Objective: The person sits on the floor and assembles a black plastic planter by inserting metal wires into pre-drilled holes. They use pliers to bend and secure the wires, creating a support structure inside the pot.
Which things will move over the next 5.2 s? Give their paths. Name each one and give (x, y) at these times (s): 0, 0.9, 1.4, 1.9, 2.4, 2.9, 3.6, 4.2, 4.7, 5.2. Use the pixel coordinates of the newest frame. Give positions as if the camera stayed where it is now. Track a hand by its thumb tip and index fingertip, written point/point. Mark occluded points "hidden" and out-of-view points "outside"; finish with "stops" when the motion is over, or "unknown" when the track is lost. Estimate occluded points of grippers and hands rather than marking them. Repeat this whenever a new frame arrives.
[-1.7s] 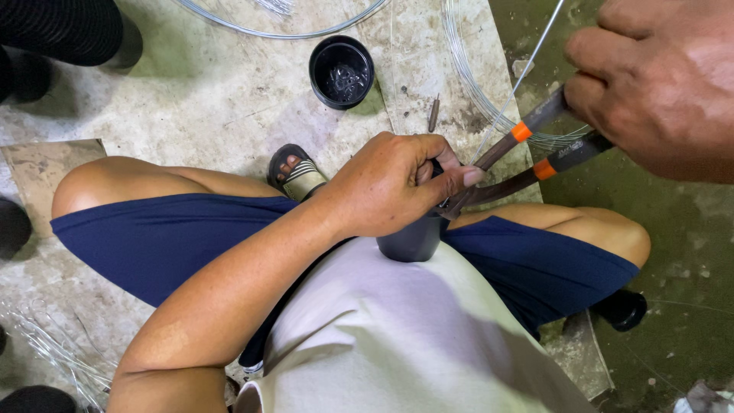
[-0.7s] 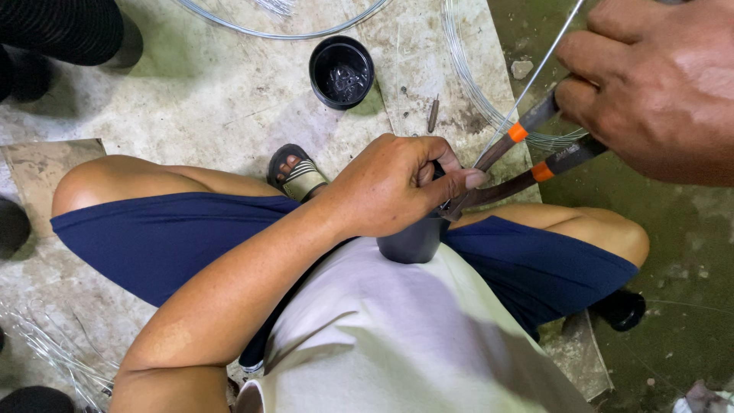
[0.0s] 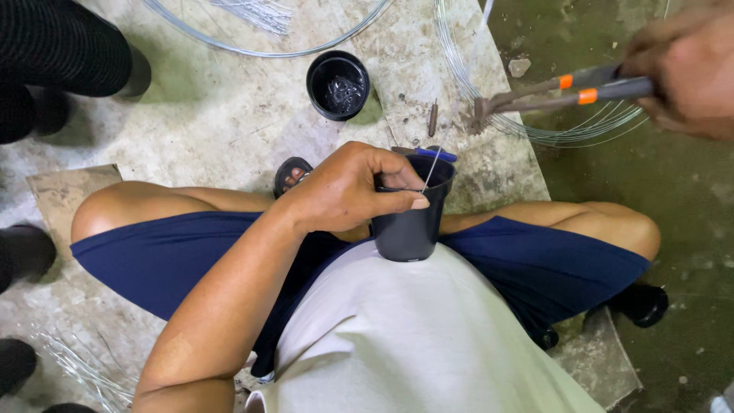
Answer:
black plastic planter pot: (411, 212) (429, 197) (427, 188) (426, 187) (421, 181) stops
cutting pliers with orange bands: (568, 92) (500, 166) (488, 189) (482, 180) (463, 153) stops
blue and cream handled pliers: (430, 154) (430, 154) (430, 154) (421, 150) (560, 144) (507, 171) (485, 172) (484, 166) (483, 160) (484, 155)
long metal wire: (442, 143) (464, 138) (509, 102) (543, 113) (552, 150) (567, 149) (562, 149) (559, 137) (555, 125) (556, 129)
left hand: (420, 207)/(419, 196) (436, 213)/(427, 207) (449, 212)/(438, 206) (443, 226)/(435, 211) (444, 228)/(438, 200) (453, 243)/(441, 193) (456, 242)/(441, 208) (453, 236)/(439, 210) (450, 230)/(439, 212) (450, 226)/(437, 207)
right hand: (634, 96)/(624, 83) (512, 184)/(516, 183) (474, 180)/(481, 169) (428, 164)/(432, 154) (583, 175)/(582, 152) (573, 182)/(574, 149) (555, 178)/(565, 156) (547, 176)/(566, 155) (531, 177)/(557, 156) (529, 171)/(558, 149)

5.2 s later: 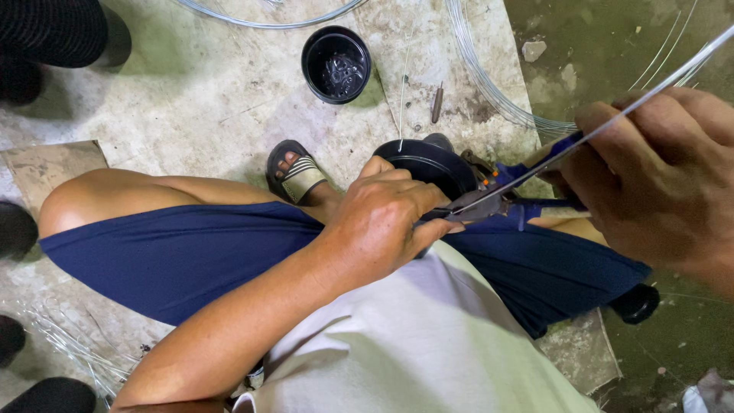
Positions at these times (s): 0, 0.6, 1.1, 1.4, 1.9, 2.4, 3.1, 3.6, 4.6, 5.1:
black plastic planter pot: (430, 180) (425, 178) (426, 177) (419, 174) (417, 172) (417, 175) (413, 215) (428, 211) (396, 214) (408, 215)
blue and cream handled pliers: (520, 194) (519, 191) (517, 194) (516, 185) (512, 180) (509, 178) (548, 137) (718, 138) hidden (602, 152)
long metal wire: (585, 138) (579, 123) (588, 134) (553, 111) (559, 111) (561, 115) (507, 92) (433, 83) (456, 72) (464, 109)
left hand: (457, 235)/(443, 213) (456, 233)/(436, 210) (457, 233)/(439, 214) (449, 222)/(437, 202) (447, 218)/(433, 207) (447, 221)/(430, 208) (444, 207)/(433, 198) (419, 218)/(408, 217) (414, 194)/(415, 175) (427, 202)/(422, 189)
right hand: (548, 180)/(584, 159) (560, 175)/(588, 167) (569, 162)/(590, 160) (561, 166)/(585, 154) (565, 157)/(585, 150) (579, 145)/(591, 145) (588, 126)/(601, 106) (478, 172)/(472, 162) (427, 169)/(428, 155) (457, 164)/(466, 161)

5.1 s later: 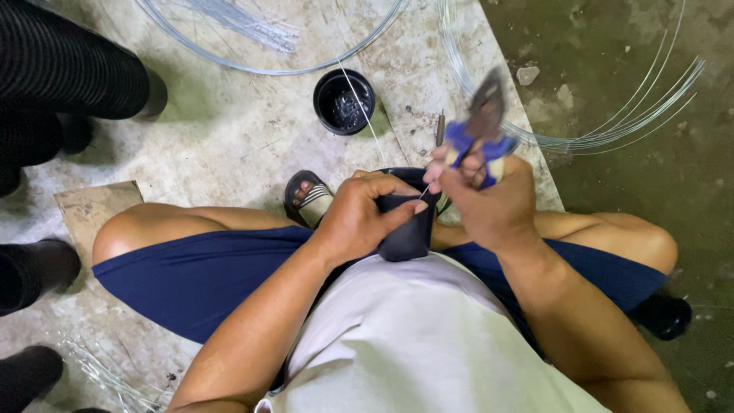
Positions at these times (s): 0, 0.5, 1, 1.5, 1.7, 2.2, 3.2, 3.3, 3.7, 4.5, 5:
black plastic planter pot: (405, 221) (406, 220) (411, 207) (427, 209) (432, 207) (431, 209) (432, 208) (432, 208) (432, 215) stops
blue and cream handled pliers: (482, 135) (489, 153) (531, 176) (526, 214) (518, 214) (492, 213) (491, 218) (492, 218) (489, 212) (488, 215) (490, 218)
long metal wire: (445, 120) (480, 103) (401, 130) (415, 126) (455, 130) (498, 139) (487, 138) (486, 138) (486, 133) (480, 131) (471, 128)
left hand: (422, 208)/(417, 197) (415, 207)/(412, 202) (417, 210)/(407, 215) (433, 225)/(432, 212) (445, 234)/(446, 199) (451, 239)/(456, 198) (452, 236)/(452, 219) (449, 236)/(452, 217) (451, 233)/(452, 211) (451, 230)/(447, 219) (447, 225)/(445, 226)
right hand: (442, 170)/(451, 167) (436, 173)/(439, 164) (500, 188)/(540, 162) (566, 225)/(560, 201) (561, 225)/(558, 185) (536, 215)/(533, 170) (534, 204)/(539, 181) (535, 202)/(541, 183) (537, 205)/(537, 175) (541, 218)/(538, 191) (533, 215)/(540, 198)

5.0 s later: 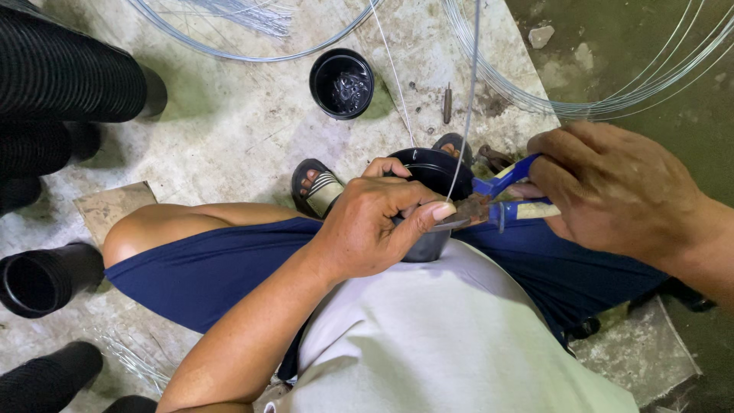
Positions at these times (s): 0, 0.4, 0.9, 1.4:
black plastic planter pot: (424, 202) (426, 203) (421, 210) (402, 224)
blue and cream handled pliers: (499, 200) (499, 200) (530, 144) (493, 143)
long metal wire: (471, 103) (455, 103) (431, 81) (445, 52)
left hand: (445, 213)/(444, 213) (444, 208)/(439, 217) (438, 191)/(425, 197) (428, 185)/(411, 194)
right hand: (547, 194)/(554, 175) (524, 196)/(554, 182) (575, 133)/(589, 130) (497, 146)/(495, 156)

